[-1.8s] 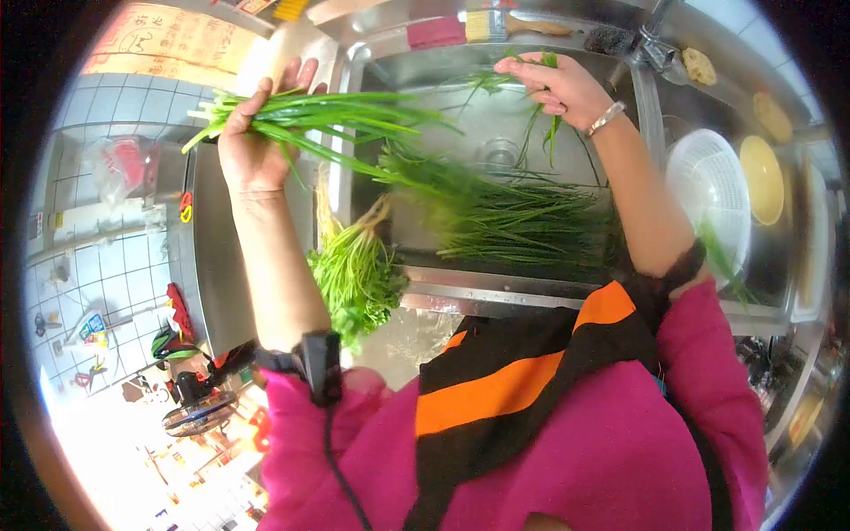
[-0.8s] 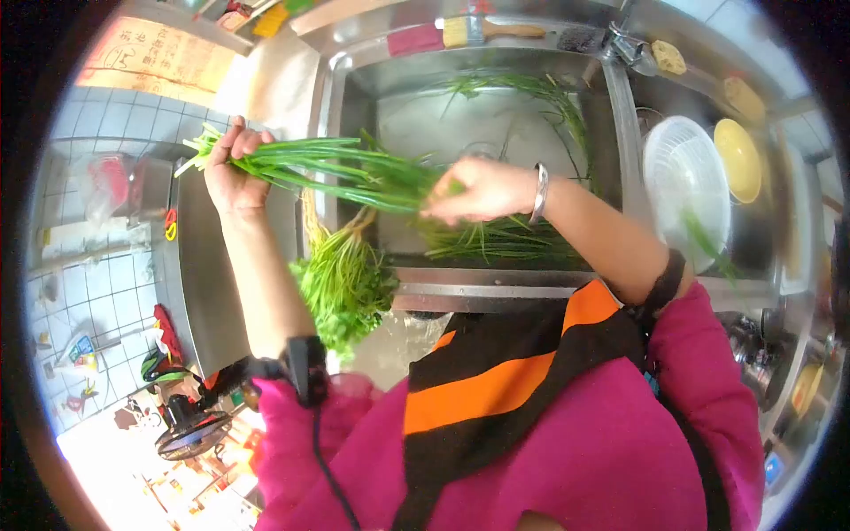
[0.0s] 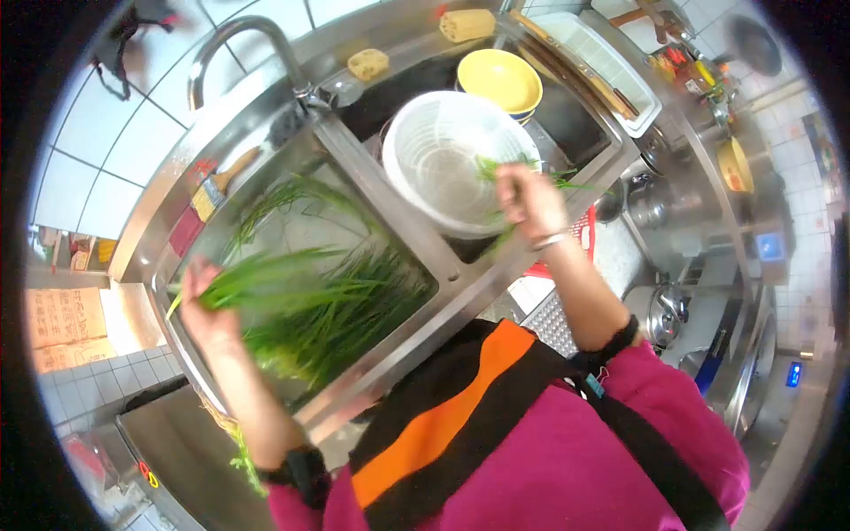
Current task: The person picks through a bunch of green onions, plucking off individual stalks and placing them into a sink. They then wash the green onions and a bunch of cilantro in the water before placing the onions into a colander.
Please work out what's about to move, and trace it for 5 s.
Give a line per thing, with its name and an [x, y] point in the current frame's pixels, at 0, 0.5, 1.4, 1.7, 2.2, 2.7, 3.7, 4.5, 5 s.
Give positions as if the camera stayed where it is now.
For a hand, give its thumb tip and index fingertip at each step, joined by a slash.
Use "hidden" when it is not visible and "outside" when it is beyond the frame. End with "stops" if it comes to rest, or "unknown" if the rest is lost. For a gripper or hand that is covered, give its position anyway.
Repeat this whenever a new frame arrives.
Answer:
bunch of green onions: [272, 280] [536, 169] [494, 170] [481, 171] stops
loose green onion scraps: [295, 192] [295, 192] [295, 192] [282, 201] [252, 237] [271, 199] [302, 205] [278, 224] [345, 219]
left hand: [190, 271]/[199, 261] [494, 131]/[506, 149] [321, 279]/[286, 272] [341, 319]/[321, 309] [342, 333]/[329, 329] [325, 329]/[314, 328] [269, 277]/[270, 273] [239, 262]/[244, 253] [308, 297]/[308, 291]
right hand: [509, 171]/[507, 182] [688, 176]/[679, 177] [295, 177]/[304, 174] [321, 203]/[327, 190] [241, 250]/[232, 248] [254, 207]/[258, 196] [295, 210]/[291, 203] [291, 225]/[282, 226] [361, 211]/[361, 208]

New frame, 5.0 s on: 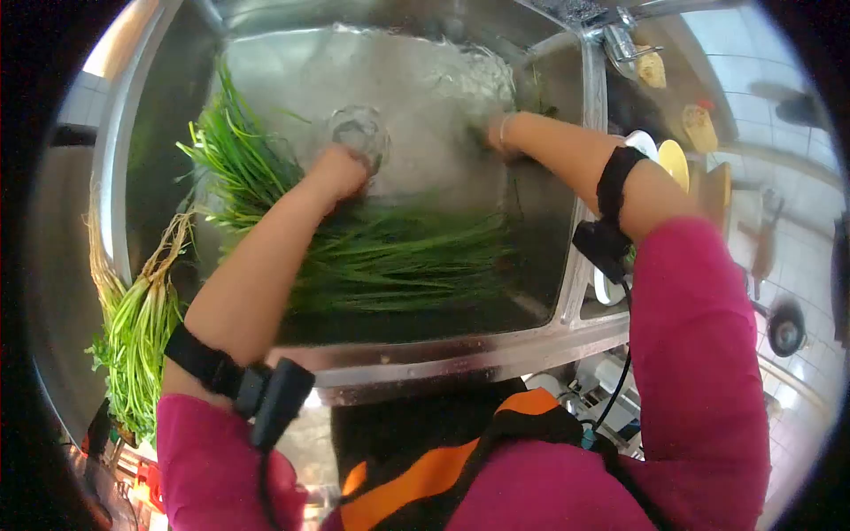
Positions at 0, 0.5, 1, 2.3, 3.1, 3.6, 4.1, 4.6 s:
loose green onion scraps: [478, 134] [523, 294] [548, 230] [245, 359] hidden hidden hidden hidden
large pile of green onions: [343, 250] [343, 250] [343, 250] [343, 250] [279, 191] [253, 215] stops
small bunch of green onions: hidden hidden hidden hidden hidden [356, 83] [372, 102] [405, 104]
left hand: [360, 172]/[364, 163] [343, 147]/[350, 140] [576, 264]/[526, 189] [238, 371]/[246, 361] [398, 240]/[388, 186] [336, 103]/[330, 89] [361, 134]/[368, 130] [330, 111]/[340, 116]
right hand: [507, 149]/[502, 143] [536, 318]/[544, 306] [599, 209]/[539, 214] [512, 241]/[490, 233] [264, 98]/[276, 95] [376, 79]/[376, 88] [439, 73]/[432, 82] [409, 101]/[408, 103]

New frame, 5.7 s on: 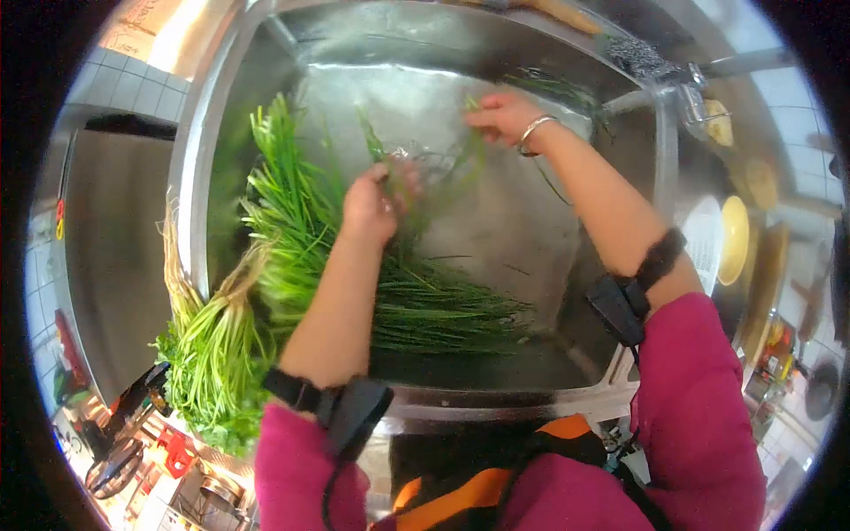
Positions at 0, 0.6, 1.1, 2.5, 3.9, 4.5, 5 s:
small bunch of green onions: [475, 139] [477, 166] [435, 184] [486, 171] [566, 93] [543, 131] [574, 136]
left hand: [389, 165]/[399, 159] [435, 153]/[446, 157] [436, 170]/[444, 172] [417, 163]/[428, 161] [427, 176]/[434, 180] [449, 197]/[450, 201] [456, 211]/[456, 206]
right hand: [473, 117]/[482, 123] [477, 144]/[484, 148] [498, 130]/[505, 134] [423, 126]/[427, 129] [547, 88]/[555, 83] [558, 90]/[548, 97] [599, 52]/[577, 54]

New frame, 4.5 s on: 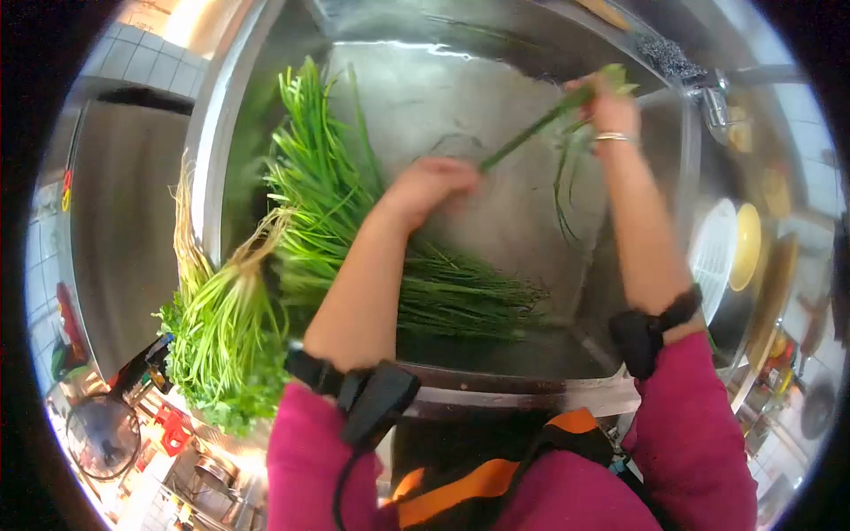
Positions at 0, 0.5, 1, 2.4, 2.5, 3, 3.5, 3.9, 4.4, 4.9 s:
small bunch of green onions: [574, 119] [609, 125] [513, 143] [519, 157] [562, 164] [531, 137] [573, 101] [346, 117] [551, 152] [558, 156]
left hand: [478, 176]/[478, 181] [484, 191]/[483, 187] [480, 158]/[488, 155] [368, 108]/[357, 91] [372, 117]/[362, 104] [458, 136]/[469, 133] [490, 178]/[497, 184] [514, 240]/[515, 218] [398, 97]/[395, 80] [440, 129]/[440, 127]
right hand: [591, 80]/[580, 87] [637, 47]/[616, 47] [526, 81]/[514, 81] [489, 100]/[492, 111] [549, 114]/[554, 123] [495, 81]/[486, 94] [572, 19]/[571, 35] [336, 147]/[356, 126] [490, 91]/[509, 101] [485, 92]/[501, 101]

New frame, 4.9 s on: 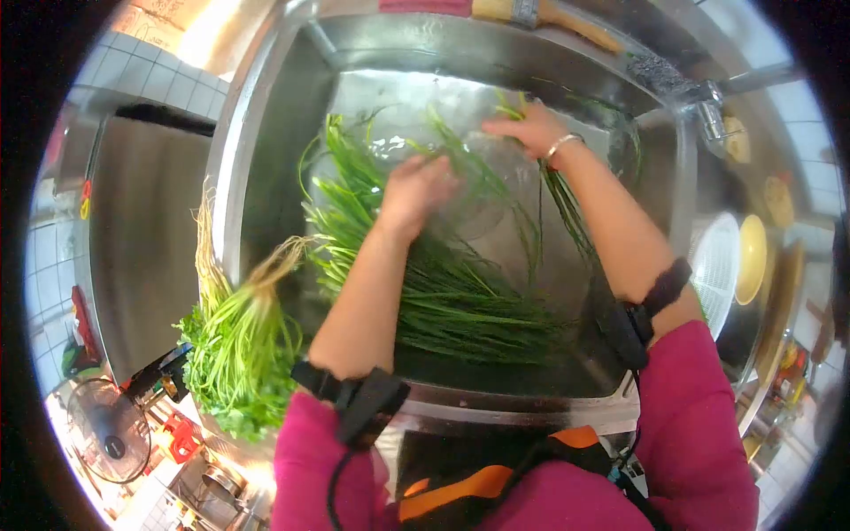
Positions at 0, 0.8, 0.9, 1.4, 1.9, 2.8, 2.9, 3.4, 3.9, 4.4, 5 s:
large pile of green onions: [418, 279] [418, 279] [418, 279] [418, 279] [418, 279] [392, 268] [395, 270] [398, 280] [398, 280] [408, 270] [463, 279]
small bunch of green onions: [555, 183] [506, 190] [505, 185] [660, 122] [576, 174] [553, 206] [532, 191] [547, 199] [477, 202] [535, 207] [493, 207]
left hand: [443, 161]/[444, 158] [450, 165]/[455, 173] [449, 166]/[455, 172] [472, 174]/[458, 174] [374, 121]/[360, 123] [347, 157]/[335, 156] [349, 168]/[338, 171] [469, 234]/[454, 191] [466, 274]/[458, 270] [341, 164]/[325, 163] [430, 199]/[430, 193]
right hand: [484, 124]/[500, 131] [451, 159]/[459, 154] [452, 159]/[467, 152] [648, 68]/[653, 51] [559, 129]/[559, 125] [486, 155]/[497, 151] [480, 145]/[491, 148] [527, 143]/[530, 146] [421, 168]/[419, 160] [467, 174]/[469, 166] [430, 169]/[445, 164]

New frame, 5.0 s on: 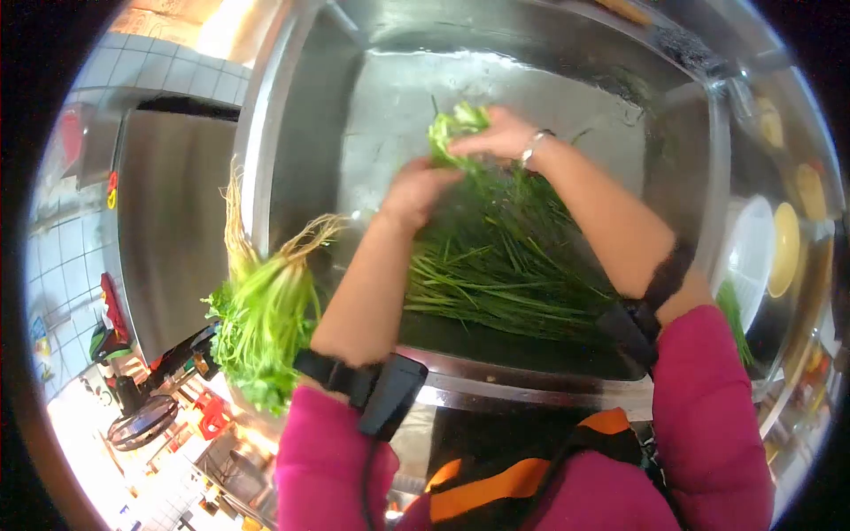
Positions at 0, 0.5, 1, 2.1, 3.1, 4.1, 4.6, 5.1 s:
small bunch of green onions: [525, 179] [549, 164] [618, 132] [516, 157] [580, 112] [704, 115] [626, 137] [576, 149]
left hand: [461, 171]/[460, 166] [453, 156]/[464, 155] [447, 188]/[431, 178] [445, 162]/[449, 155] [435, 157]/[447, 154] [440, 167]/[459, 159] [439, 164]/[457, 161] [454, 164]/[458, 159]
right hand: [459, 140]/[475, 136] [506, 116]/[510, 123] [600, 51]/[595, 47] [460, 131]/[473, 132] [505, 68]/[533, 78] [654, 55]/[666, 59] [578, 70]/[583, 75] [502, 112]/[532, 112]

